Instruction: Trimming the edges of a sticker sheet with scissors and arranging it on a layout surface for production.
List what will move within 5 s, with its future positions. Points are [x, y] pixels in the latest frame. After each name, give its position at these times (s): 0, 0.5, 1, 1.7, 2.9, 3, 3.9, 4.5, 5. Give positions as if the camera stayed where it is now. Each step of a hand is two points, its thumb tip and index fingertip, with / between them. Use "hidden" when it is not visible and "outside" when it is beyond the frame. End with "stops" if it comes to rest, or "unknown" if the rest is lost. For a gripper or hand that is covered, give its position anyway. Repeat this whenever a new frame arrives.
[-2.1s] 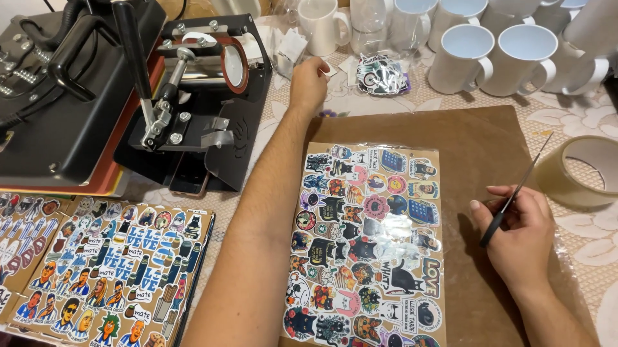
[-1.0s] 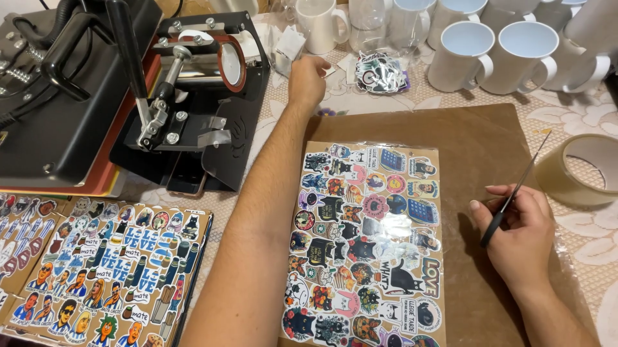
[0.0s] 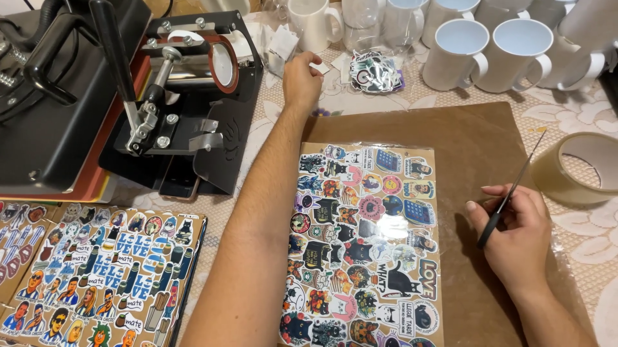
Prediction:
brown sheet of cat stickers: [363, 241] [363, 241] [363, 241] [363, 241] [303, 285] [296, 287] [343, 230] [358, 199] [333, 174]
black-handled scissors: [507, 197] [506, 196] [507, 196] [486, 208] [487, 215] [477, 218] [511, 229] [534, 220] [520, 244]
left hand: [310, 79]/[321, 63] [323, 67]/[317, 56] [322, 66]/[314, 39] [320, 144]/[304, 136] [241, 261]/[269, 220] [241, 278]/[273, 242] [259, 201]/[261, 187] [191, 228]/[224, 215] [327, 319]/[327, 285]
right hand: [473, 205]/[484, 193] [472, 205]/[484, 193] [472, 204]/[484, 193] [471, 208]/[464, 202] [474, 210]/[459, 219] [468, 215]/[459, 223] [453, 249]/[483, 232] [482, 231]/[509, 206] [472, 252]/[487, 200]

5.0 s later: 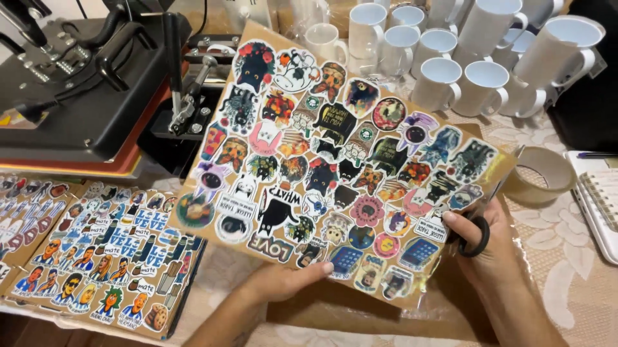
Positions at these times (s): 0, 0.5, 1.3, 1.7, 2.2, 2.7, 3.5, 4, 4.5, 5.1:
brown sheet of cat stickers: [336, 166] [315, 159] [304, 121] [310, 115] [317, 115] [330, 75] [322, 93] [322, 98] stops
black-handled scissors: [481, 209] [487, 208] [431, 289] [446, 279] [443, 278] [446, 242] [442, 241] [444, 237] stops
left hand: [330, 264]/[327, 250] [323, 228]/[317, 232] [332, 208]/[329, 219] [338, 200]/[355, 197] [345, 198]/[347, 175] [355, 158]/[365, 179] [348, 167]/[359, 186] stops
right hand: [446, 215]/[458, 179] [460, 211]/[483, 190] [391, 306]/[407, 294] [410, 288]/[429, 296] [407, 282]/[427, 291] [412, 253]/[429, 257] [413, 250]/[429, 256] stops

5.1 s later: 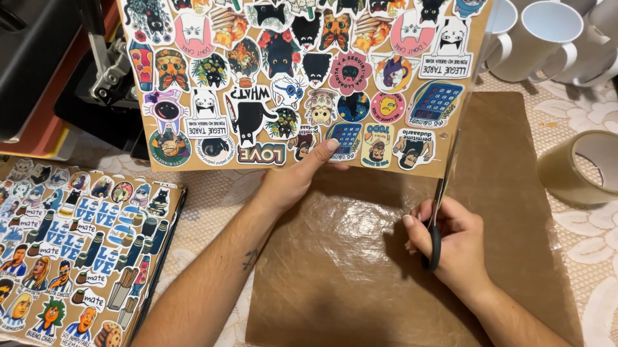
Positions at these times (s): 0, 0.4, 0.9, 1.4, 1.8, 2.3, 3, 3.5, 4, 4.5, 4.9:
brown sheet of cat stickers: [297, 62] [298, 61] [299, 48] [275, 59] [313, 149] [348, 205] [348, 205] [348, 205] [348, 205] [348, 205] [353, 208]
black-handled scissors: [436, 202] [437, 201] [435, 195] [413, 183] [441, 172] [429, 221] [404, 250] [415, 240] [447, 212] [456, 206] [504, 173]
left hand: [331, 140]/[345, 163] [333, 139]/[345, 158] [329, 131]/[339, 154] [312, 124]/[323, 146] [348, 205]/[350, 204] [340, 306]/[346, 299] [347, 270]/[365, 262] [294, 241]/[286, 230] [201, 158]/[187, 163] [210, 175]/[186, 173] [311, 192]/[308, 172]
right hand: [406, 220]/[424, 226] [406, 217]/[424, 225] [405, 214]/[419, 219] [389, 197]/[399, 190] [441, 169]/[442, 148] [433, 240]/[414, 195] [419, 269]/[376, 239] [431, 256]/[397, 226] [435, 198]/[442, 218] [445, 226]/[441, 189] [476, 187]/[476, 167]

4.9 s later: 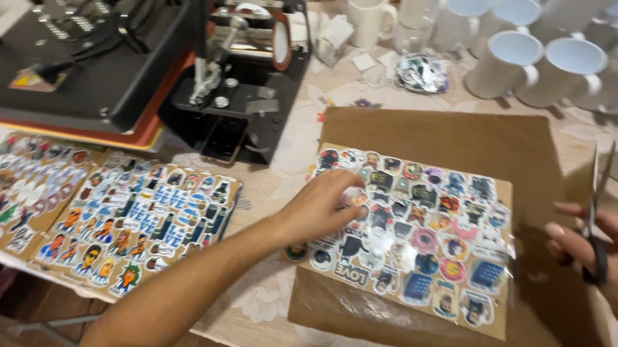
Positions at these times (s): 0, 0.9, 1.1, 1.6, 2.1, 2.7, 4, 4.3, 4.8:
brown sheet of cat stickers: [406, 231] [388, 240] [385, 229] [373, 192] [373, 185] [376, 182] [375, 182] stops
black-handled scissors: [591, 222] [585, 214] [547, 220] [504, 303] [514, 302] [507, 290] [505, 280] stops
left hand: [365, 209]/[364, 187] [434, 197]/[445, 170] [413, 190]/[447, 164] [345, 139]/[371, 115] [347, 135]/[374, 109] [356, 136]/[382, 115] [355, 137]/[382, 114] [354, 138]/[380, 116] [354, 142]/[376, 123]
right hand: [551, 231]/[555, 208] [544, 217]/[544, 210] [529, 230]/[519, 226] [476, 324]/[467, 281] [481, 315]/[472, 297] [477, 308]/[476, 281] [476, 295]/[476, 286] [478, 294]/[473, 285] [474, 299]/[476, 288]

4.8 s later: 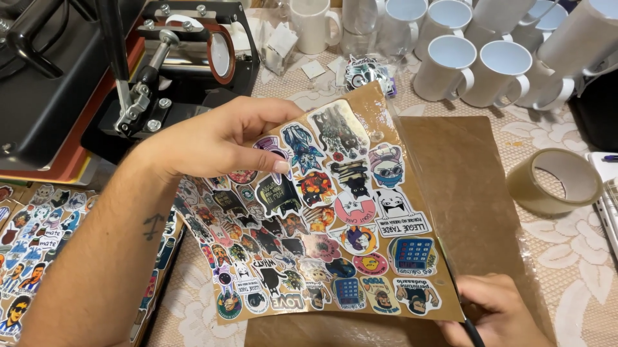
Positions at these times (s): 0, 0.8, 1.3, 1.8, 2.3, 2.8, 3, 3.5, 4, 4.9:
brown sheet of cat stickers: [314, 217] [315, 218] [322, 212] [322, 219] [311, 226] [324, 227] [331, 241] [371, 272] stops
black-handled scissors: [457, 292] [459, 294] [468, 268] [468, 283] [482, 262] [501, 270] [526, 270] [498, 267] [479, 270] [401, 284]
left hand: [290, 170]/[313, 147] [291, 168]/[316, 144] [297, 167]/[327, 137] [294, 174]/[320, 148] [287, 179]/[313, 160] [298, 183]/[319, 161] [329, 185]/[356, 163] [417, 219]/[419, 215] [420, 294]/[419, 281] [336, 297]/[330, 296]
right hand: [430, 313]/[431, 301] [432, 309]/[437, 282] [451, 281]/[460, 261] [448, 298]/[448, 295] [464, 281]/[466, 260] [478, 306]/[488, 293] [471, 282]/[489, 261] [497, 270]/[498, 239] [487, 271]/[487, 246] [424, 291]/[402, 262]

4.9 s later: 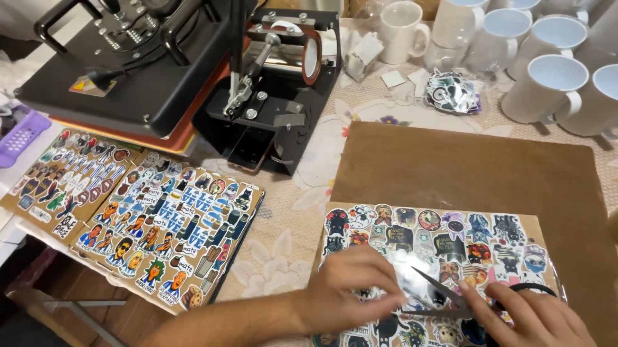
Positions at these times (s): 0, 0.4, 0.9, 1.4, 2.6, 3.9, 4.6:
brown sheet of cat stickers: [435, 284] [435, 284] [435, 284] [435, 284] [447, 315] [433, 265] [431, 268]
black-handled scissors: [465, 307] [501, 295] [512, 298] [544, 291] [606, 293] [569, 296] outside
left hand: [405, 296]/[398, 294] [277, 185]/[279, 180] [289, 180]/[295, 173] [293, 194]/[317, 189] [463, 250]/[479, 242] [480, 226]/[526, 181] [468, 215]/[500, 163]
right hand: [492, 321]/[470, 285] [510, 312]/[499, 272] [529, 315]/[505, 271] [550, 310]/[543, 265] [585, 320]/[584, 299] [541, 319]/[541, 306] outside/[605, 340]

